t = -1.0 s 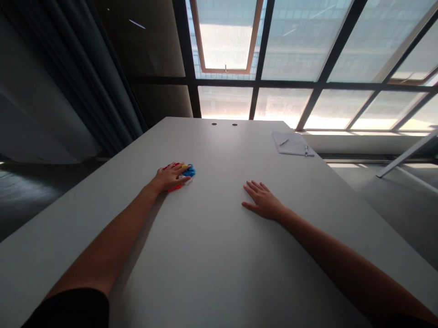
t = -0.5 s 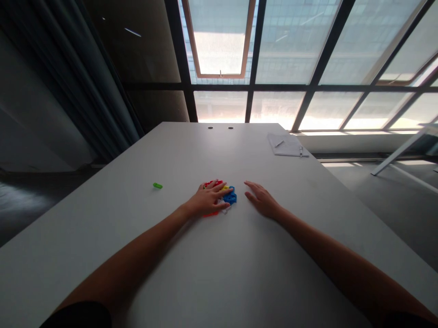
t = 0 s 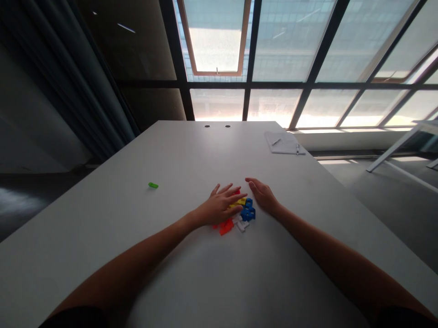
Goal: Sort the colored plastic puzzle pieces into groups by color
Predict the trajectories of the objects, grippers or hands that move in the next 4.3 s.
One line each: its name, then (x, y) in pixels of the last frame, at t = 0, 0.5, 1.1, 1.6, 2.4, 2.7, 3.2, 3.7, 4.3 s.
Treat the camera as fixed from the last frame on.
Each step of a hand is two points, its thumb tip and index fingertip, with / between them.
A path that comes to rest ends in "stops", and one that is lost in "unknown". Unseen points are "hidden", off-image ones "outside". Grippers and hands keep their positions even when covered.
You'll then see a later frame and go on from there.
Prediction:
left hand: (241, 207)/(246, 195) (180, 183)/(179, 179) (204, 195)/(210, 188) (210, 200)/(215, 194) (211, 201)/(218, 195) (211, 201)/(218, 195) (211, 201)/(218, 196) (211, 201)/(218, 196) (210, 198)/(217, 193)

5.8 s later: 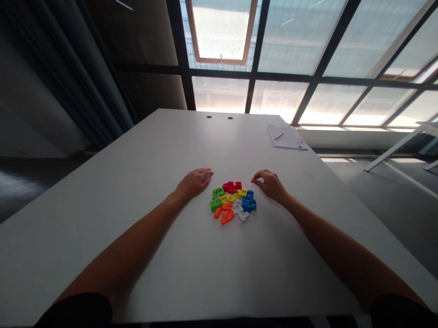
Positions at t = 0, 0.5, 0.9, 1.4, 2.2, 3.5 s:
blue plastic puzzle piece: (250, 194) (250, 195) (258, 174) (258, 171) (261, 152) (260, 148)
blue plastic puzzle piece: (253, 205) (253, 205) (253, 205) (253, 205) (253, 205) (264, 186)
right hand: (251, 181)/(252, 182) (250, 192)/(250, 194) (267, 172)/(262, 171) (260, 178)/(255, 172) (255, 158)/(259, 153) (264, 190)/(261, 185)

